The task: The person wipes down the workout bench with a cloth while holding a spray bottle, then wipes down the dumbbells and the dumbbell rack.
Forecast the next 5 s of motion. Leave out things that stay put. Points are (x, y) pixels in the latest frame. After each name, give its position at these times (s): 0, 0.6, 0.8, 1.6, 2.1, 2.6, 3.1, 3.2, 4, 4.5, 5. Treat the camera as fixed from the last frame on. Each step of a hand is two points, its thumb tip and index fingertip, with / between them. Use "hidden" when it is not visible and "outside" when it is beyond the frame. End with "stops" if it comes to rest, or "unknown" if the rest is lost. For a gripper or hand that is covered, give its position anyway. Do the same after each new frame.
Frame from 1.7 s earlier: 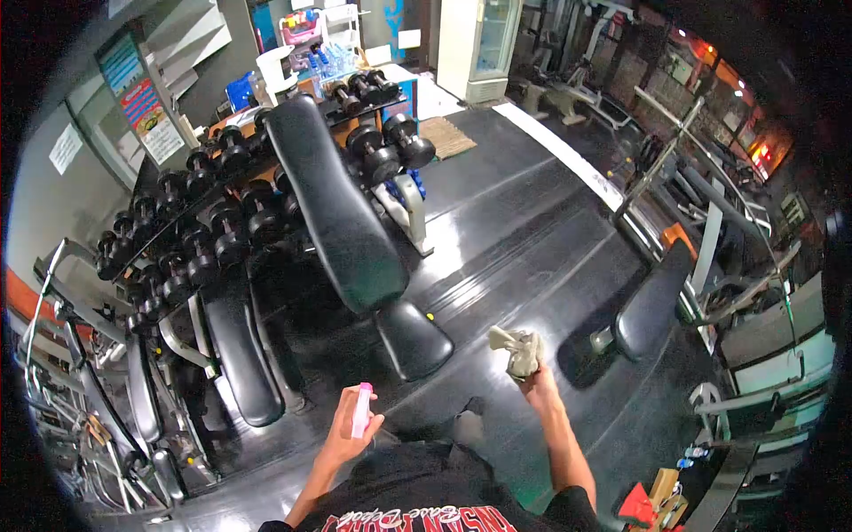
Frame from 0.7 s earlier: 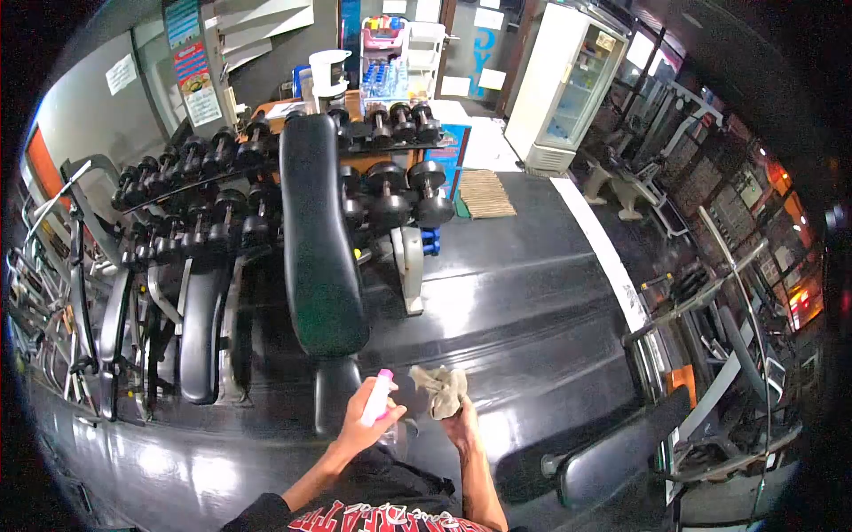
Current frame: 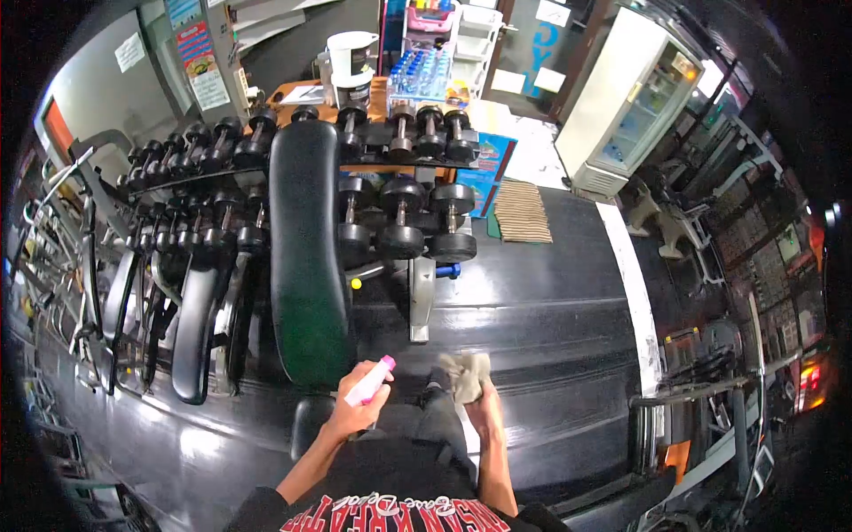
clear spray bottle with pink nozzle: (369, 390) (383, 310) (379, 291) (344, 196) (347, 112) (330, 101) (336, 109) (337, 106) (317, 92) (311, 93) (309, 93)
beige cleaning cloth: (465, 374) (485, 238) (476, 233) (415, 208) (398, 162) (396, 115) (394, 105) (393, 104) (341, 117) (372, 122) (337, 118)
left hand: (385, 389)/(386, 377) (383, 290)/(376, 280) (381, 275)/(382, 273) (358, 186)/(357, 183) (359, 105)/(360, 105) (344, 94)/(348, 91) (344, 105)/(342, 107) (345, 103)/(342, 105) (323, 87)/(322, 86) (316, 86)/(315, 85) (316, 86)/(315, 85)
right hand: (482, 372)/(468, 364) (500, 234)/(487, 235) (489, 227)/(476, 227) (428, 200)/(416, 201) (409, 154)/(398, 156) (405, 111)/(398, 113) (393, 108)/(393, 104) (392, 109)/(394, 104) (331, 122)/(331, 122) (374, 119)/(374, 115) (344, 112)/(342, 116)

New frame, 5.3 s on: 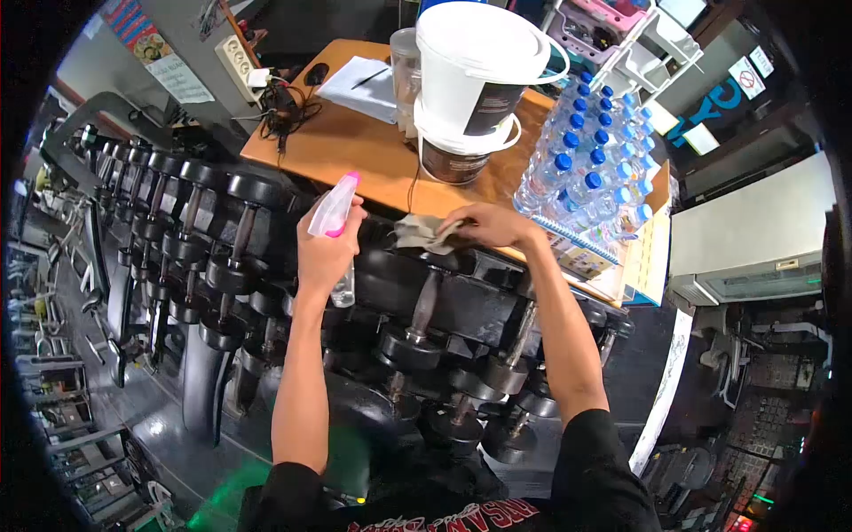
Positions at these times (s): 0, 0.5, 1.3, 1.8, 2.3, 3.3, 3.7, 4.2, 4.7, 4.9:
clear spray bottle with pink nozzle: (337, 235) (351, 242) (347, 238) (346, 241) (346, 237) (356, 254) (389, 282) (360, 327) (365, 326) (368, 322)
beige cleaning cloth: (426, 234) (465, 240) (413, 245) (478, 291) (442, 289) (452, 283) (546, 327) (524, 371) (525, 369) (522, 358)
left hand: (360, 211)/(360, 201) (370, 213)/(373, 194) (364, 213)/(366, 186) (366, 211)/(367, 195) (361, 208)/(362, 192) (385, 232)/(388, 213) (415, 285)/(420, 276) (385, 340)/(377, 330) (385, 336)/(375, 332) (387, 329)/(377, 325)
right hand: (453, 231)/(440, 229) (475, 244)/(472, 238) (440, 262)/(427, 246) (481, 294)/(472, 284) (442, 297)/(431, 285) (478, 292)/(467, 278) (551, 343)/(545, 326) (534, 381)/(530, 365) (536, 377)/(527, 362) (529, 365)/(526, 345)

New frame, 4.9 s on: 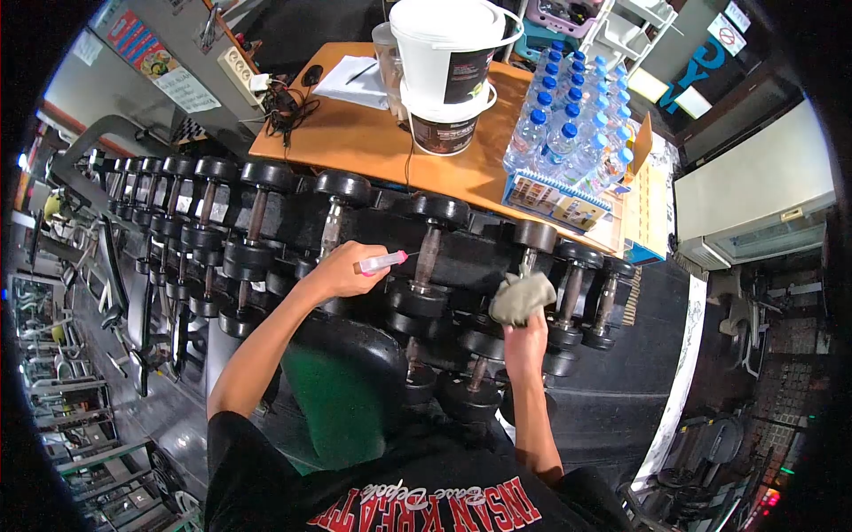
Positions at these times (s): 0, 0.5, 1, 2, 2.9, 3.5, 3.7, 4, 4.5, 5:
clear spray bottle with pink nozzle: (370, 267) (356, 249) (360, 247) (358, 243) (352, 240) (350, 239) (351, 239) (348, 242) (334, 238) (356, 401)
beige cleaning cloth: (522, 298) (413, 258) (377, 273) (413, 281) (449, 302) (386, 281) (387, 281) (381, 291) (439, 323) (423, 321)
left hand: (388, 272)/(379, 270) (377, 250)/(375, 246) (381, 247)/(382, 244) (376, 240)/(377, 237) (371, 238)/(372, 234) (370, 235)/(369, 232) (370, 235)/(369, 233) (367, 238)/(367, 236) (359, 225)/(362, 221) (371, 382)/(377, 378)
right hand: (529, 303)/(525, 286) (438, 282)/(423, 264) (392, 272)/(393, 267) (434, 280)/(421, 273) (445, 323)/(452, 296) (366, 306)/(366, 304) (364, 302)/(365, 300) (388, 323)/(380, 311) (443, 331)/(447, 317) (426, 312)/(420, 306)

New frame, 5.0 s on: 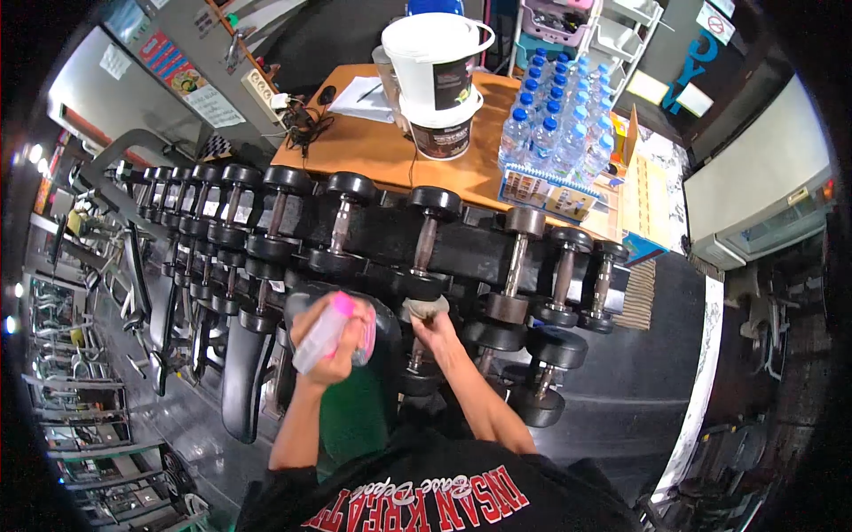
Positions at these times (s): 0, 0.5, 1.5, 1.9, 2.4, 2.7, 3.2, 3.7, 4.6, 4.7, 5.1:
clear spray bottle with pink nozzle: (337, 332) (348, 413) (432, 400) (430, 383) (428, 373) (424, 393) (432, 407) (427, 416) (428, 411) (428, 410) (434, 414)
beige cleaning cloth: (425, 309) (414, 303) (510, 404) (516, 400) (466, 332) (394, 305) (388, 322) (436, 324) hidden hidden hidden
left hand: (351, 316)/(357, 313) (355, 398)/(360, 397) (433, 377)/(430, 374) (431, 359)/(426, 355) (429, 350)/(426, 349) (426, 372)/(425, 372) (440, 392)/(436, 391) (433, 401)/(431, 401) (437, 399)/(435, 399) (435, 399)/(433, 399) (443, 402)/(441, 407)
right hand: (427, 300)/(422, 294) (414, 288)/(405, 282) (516, 403)/(508, 392) (524, 399)/(515, 388) (467, 344)/(469, 339) (399, 323)/(392, 316) (395, 318)/(386, 312) (449, 329)/(456, 310) (456, 297)/(457, 295) unknown

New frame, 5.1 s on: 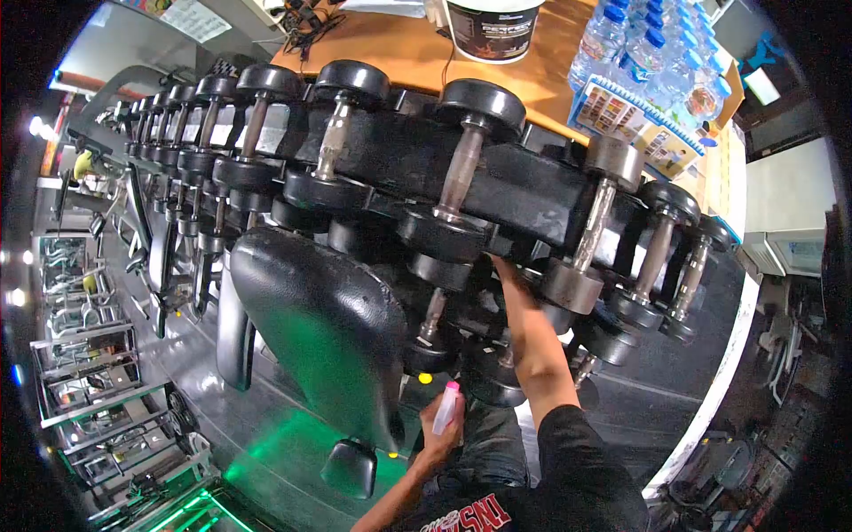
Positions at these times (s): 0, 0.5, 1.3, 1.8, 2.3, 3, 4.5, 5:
clear spray bottle with pink nozzle: (446, 412) (437, 424) (428, 443) (410, 462) (404, 472) (422, 470) (420, 465) (419, 463)
beige cleaning cloth: hidden hidden (470, 297) (410, 301) (426, 290) (440, 309) (446, 321) (401, 304)
left hand: (460, 398)/(456, 404) (452, 410)/(448, 414) (447, 433)/(447, 432) (428, 448)/(429, 450) (426, 458)/(425, 457) (441, 459)/(439, 458) (437, 453)/(437, 449) (437, 449)/(435, 447)

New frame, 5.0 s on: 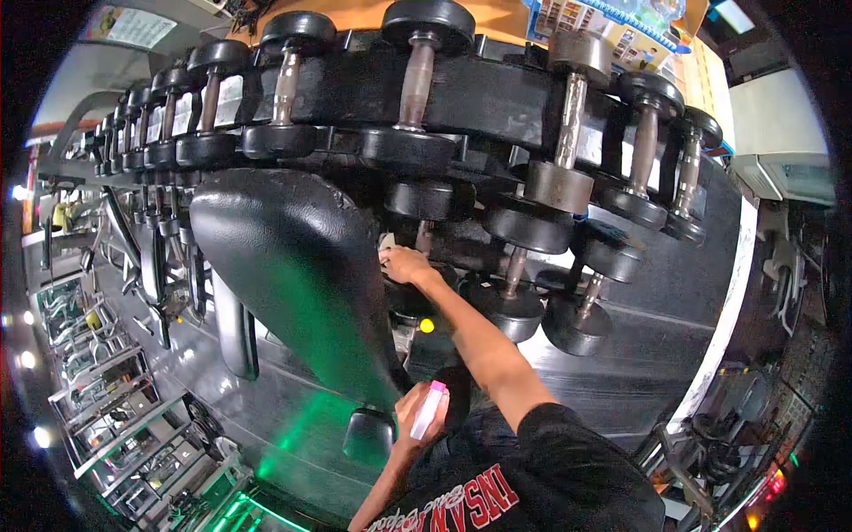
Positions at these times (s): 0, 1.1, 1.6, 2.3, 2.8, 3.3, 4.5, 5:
clear spray bottle with pink nozzle: (427, 414) (420, 414) (426, 417) (426, 455) (414, 507) (400, 486) (533, 102) (535, 65)
beige cleaning cloth: (386, 249) (424, 295) (393, 292) (443, 307) (549, 359) (608, 389) (687, 210) (692, 127)
left hand: (445, 396)/(442, 393) (438, 398)/(435, 399) (442, 399)/(444, 401) (447, 443)/(440, 435) (436, 495)/(437, 492) (418, 478)/(415, 473) (593, 77)/(579, 69) (590, 46)/(570, 43)
right hand: (388, 268)/(380, 262) (438, 328)/(434, 313) (397, 319)/(389, 311) (463, 328)/(450, 319) (576, 378)/(570, 347) (632, 393)/(620, 373) (716, 228)/(696, 193) (699, 141)/(703, 121)

